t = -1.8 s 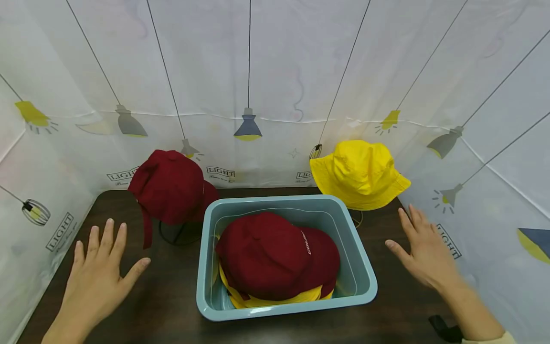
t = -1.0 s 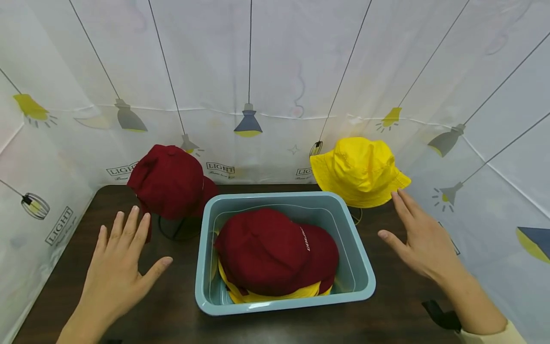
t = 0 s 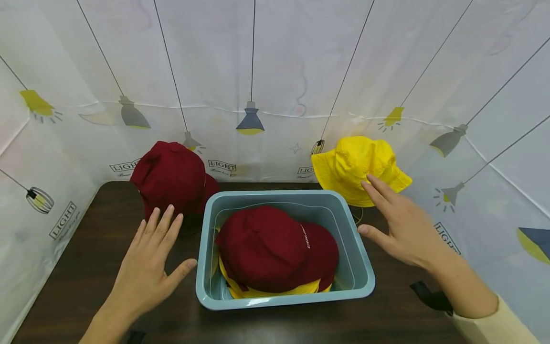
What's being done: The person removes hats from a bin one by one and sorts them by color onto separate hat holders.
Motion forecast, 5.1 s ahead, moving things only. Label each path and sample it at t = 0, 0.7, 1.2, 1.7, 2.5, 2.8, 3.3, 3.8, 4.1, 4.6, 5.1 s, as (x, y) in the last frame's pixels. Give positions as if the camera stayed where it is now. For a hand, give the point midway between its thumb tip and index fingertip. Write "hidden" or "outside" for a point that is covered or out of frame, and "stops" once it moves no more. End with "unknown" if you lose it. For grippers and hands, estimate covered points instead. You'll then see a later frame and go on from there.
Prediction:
left hand: (199, 235) (211, 235) (216, 237) (218, 241) stops
right hand: (362, 204) (340, 209) (320, 216) (307, 217) (288, 223) (285, 229) (283, 237) (278, 238) (278, 235) (278, 232) (281, 227)

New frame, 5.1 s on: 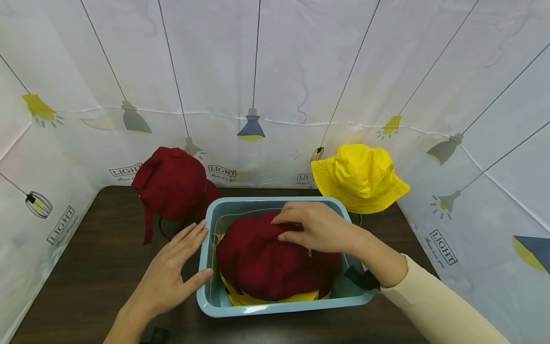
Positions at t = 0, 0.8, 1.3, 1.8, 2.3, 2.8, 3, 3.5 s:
dark red baseball cap: (275, 256) (277, 235) (274, 219) (265, 200) (249, 171) (230, 155) (221, 150) (201, 148)
right hand: (282, 233) (296, 209) (299, 193) (291, 174) (277, 142) (256, 127) (247, 123) (227, 120)

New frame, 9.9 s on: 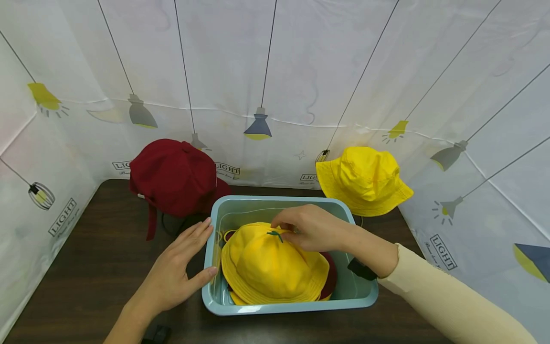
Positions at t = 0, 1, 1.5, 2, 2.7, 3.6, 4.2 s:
yellow bucket hat with green sprout: (274, 262) (282, 251) (289, 237) (303, 218) (327, 190) (371, 153) (394, 138)
right hand: (284, 232) (300, 217) (309, 202) (321, 179) (359, 148) (412, 107) (436, 90)

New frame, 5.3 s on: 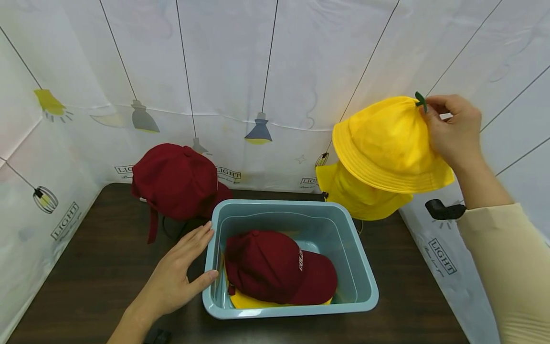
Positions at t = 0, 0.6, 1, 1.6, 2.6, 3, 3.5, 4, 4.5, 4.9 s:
yellow bucket hat with green sprout: (392, 145) (383, 160) (378, 167) (370, 174) (365, 178) stops
right hand: (425, 106) (412, 124) (404, 132) (395, 140) (388, 150) (389, 154) (399, 149) (402, 147) (394, 153) (385, 161)

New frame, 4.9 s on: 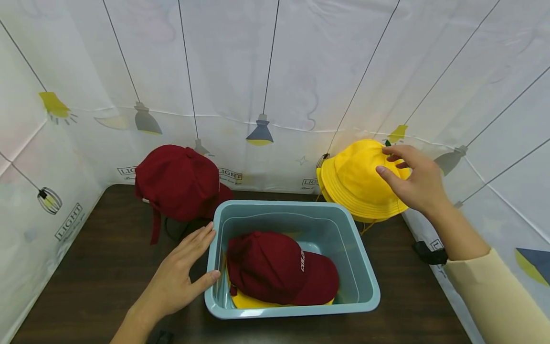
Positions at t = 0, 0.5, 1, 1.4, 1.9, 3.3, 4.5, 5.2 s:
right hand: (385, 161) (367, 174) (348, 185) (330, 200) (312, 213) (274, 240) (266, 250) (269, 251)

